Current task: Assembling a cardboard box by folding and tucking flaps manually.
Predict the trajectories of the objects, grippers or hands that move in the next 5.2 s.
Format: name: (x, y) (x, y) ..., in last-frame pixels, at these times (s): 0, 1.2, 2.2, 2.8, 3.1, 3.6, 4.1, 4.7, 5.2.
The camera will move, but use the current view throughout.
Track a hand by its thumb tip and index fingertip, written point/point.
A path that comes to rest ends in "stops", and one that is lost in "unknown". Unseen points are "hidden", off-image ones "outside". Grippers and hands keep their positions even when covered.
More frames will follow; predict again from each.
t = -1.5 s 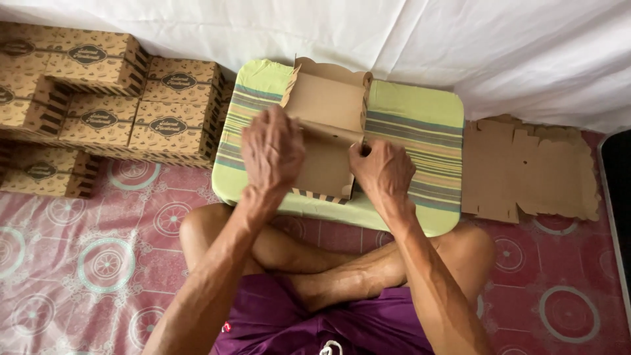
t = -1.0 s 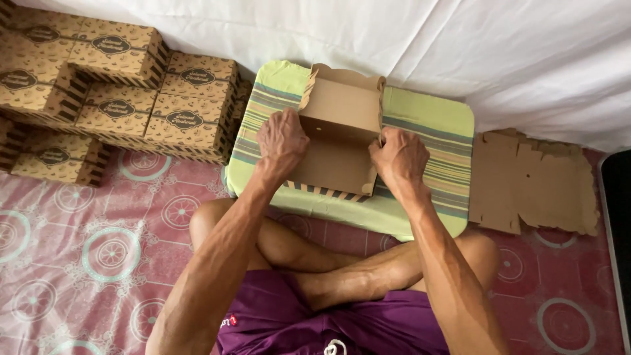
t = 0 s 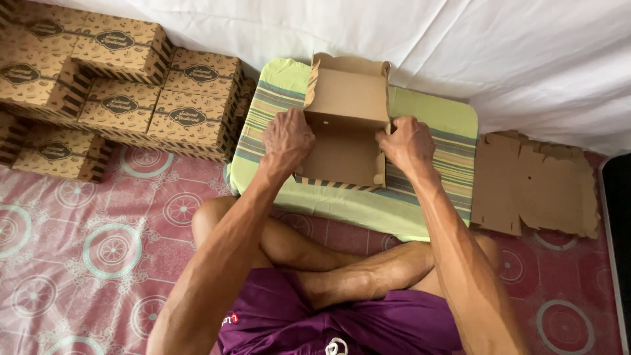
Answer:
brown printed cardboard box: (344, 126) (363, 148) (356, 141) (363, 144) (368, 144) (367, 146) (369, 147) stops
left hand: (306, 129)/(301, 132) (306, 116)/(292, 133) (314, 106)/(304, 81) (305, 130)/(301, 91) (300, 126)/(309, 100) (300, 117)/(294, 96) (309, 115)/(306, 89) (319, 122)/(326, 99) (327, 137)/(309, 105)
right hand: (380, 132)/(395, 148) (417, 174)/(438, 179) (355, 127)/(353, 120) (411, 85)/(419, 61) (416, 79)/(418, 56) (411, 78)/(417, 54) (414, 89)/(419, 44) (414, 88)/(409, 66) (428, 78)/(411, 59)

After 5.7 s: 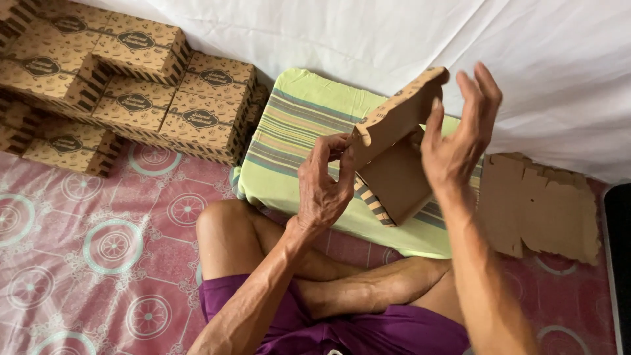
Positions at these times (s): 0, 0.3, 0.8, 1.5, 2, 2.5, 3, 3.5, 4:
brown printed cardboard box: (396, 153) (405, 144) (397, 143) (393, 145) (391, 146) (392, 145) (393, 146) (391, 144) (387, 143)
left hand: (352, 156)/(349, 144) (352, 148)/(354, 147) (350, 146)/(348, 142) (351, 145)/(353, 145) (353, 146)/(354, 146) (353, 147)/(354, 148) (355, 148)/(355, 148) (349, 152)/(344, 138) (348, 149)/(336, 136)
right hand: (441, 99)/(459, 74) (373, 139)/(380, 128) (368, 144)/(369, 145) (370, 147)/(367, 149) (367, 152)/(371, 151) (369, 150)/(369, 148) (364, 150)/(369, 150) (366, 147)/(366, 148) (362, 152)/(361, 148)

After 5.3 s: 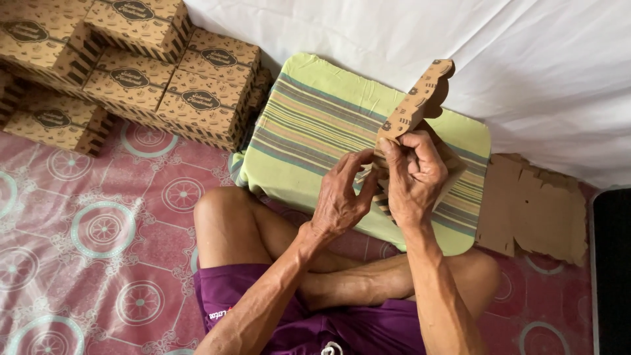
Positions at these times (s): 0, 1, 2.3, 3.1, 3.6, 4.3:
brown printed cardboard box: (418, 138) (416, 137) (410, 144) (383, 141) (386, 140) (391, 139)
left hand: (374, 171)/(378, 150) (385, 185)/(376, 156) (368, 151)/(370, 132) (345, 114)/(348, 110) (398, 138)/(395, 112) (455, 136)/(454, 134)
right hand: (379, 137)/(387, 144) (371, 139)/(379, 145) (452, 188)/(456, 183) (450, 132)/(471, 123) (464, 132)/(471, 132) (460, 140)/(463, 139)

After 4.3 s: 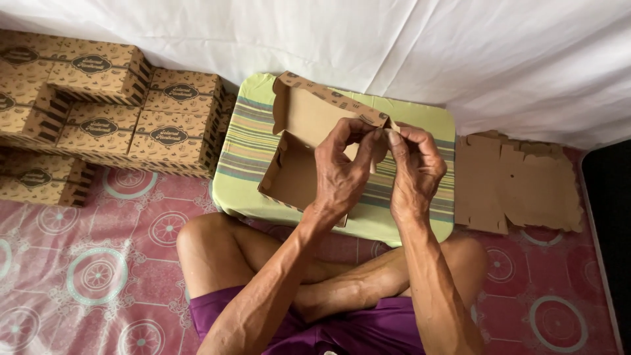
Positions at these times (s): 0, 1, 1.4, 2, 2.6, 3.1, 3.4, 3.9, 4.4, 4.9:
left hand: (377, 132)/(377, 131) (371, 139)/(370, 139) (367, 138)/(370, 141) (372, 140)/(369, 138) (371, 137)/(366, 137) (367, 134)/(364, 137) (365, 133)/(360, 134) (342, 141)/(339, 139) (279, 96)/(274, 95) (269, 105)/(272, 113)
right hand: (392, 133)/(396, 132) (388, 136)/(388, 136) (385, 136)/(387, 136) (382, 138)/(384, 139) (380, 139)/(382, 139) (374, 158)/(377, 137) (372, 153)/(377, 133) (385, 133)/(385, 121) (391, 100)/(390, 117) (395, 101)/(396, 119)

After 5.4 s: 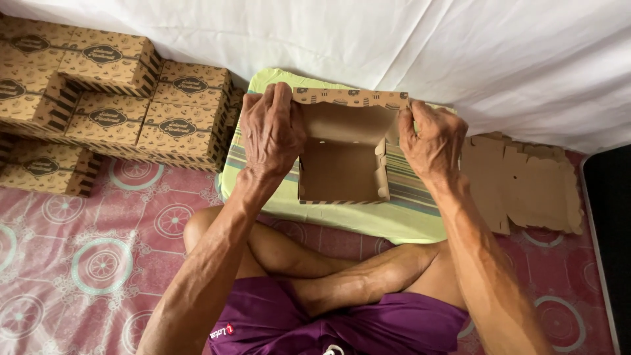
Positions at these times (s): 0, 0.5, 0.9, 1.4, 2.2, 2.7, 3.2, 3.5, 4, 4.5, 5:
brown printed cardboard box: (346, 144) (349, 146) (350, 150) (348, 166) (343, 173) (344, 173) (345, 171) (354, 148) stops
left hand: (290, 100)/(292, 106) (291, 106)/(295, 103) (301, 111)/(317, 78) (303, 137)/(318, 115) (293, 204)/(308, 179) (293, 214)/(308, 183) (318, 204)/(308, 170) (330, 174)/(337, 149) (306, 168)/(321, 156) (370, 189)/(381, 174) (318, 176)/(327, 163)
right hand: (409, 103)/(413, 125) (413, 113)/(409, 117) (413, 111)/(400, 91) (415, 146)/(403, 128) (393, 205)/(382, 182) (385, 209)/(377, 186) (359, 202)/(363, 176) (346, 180)/(347, 152) (368, 183)/(360, 156) (388, 175)/(394, 143) (391, 173)/(390, 144)

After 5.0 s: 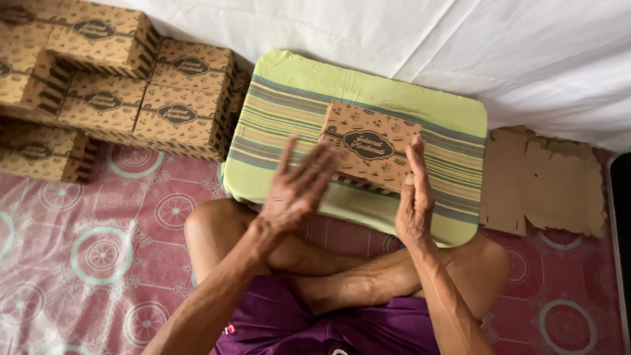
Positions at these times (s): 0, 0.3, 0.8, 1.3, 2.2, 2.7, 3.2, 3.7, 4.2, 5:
left hand: (329, 174)/(339, 162) (314, 153)/(309, 145) (323, 142)/(310, 155) (333, 89)/(328, 107) (325, 129)/(316, 145) (328, 126)/(319, 143) (352, 112)/(343, 95) (361, 132)/(351, 103) stops
right hand: (409, 175)/(410, 144) (406, 168)/(403, 139) (366, 130)/(384, 105) (368, 131)/(386, 108) (371, 126)/(388, 103) (370, 128)/(386, 104) (374, 128)/(385, 106) (417, 143)/(422, 115) (406, 197)/(412, 169) (419, 126)/(419, 116)

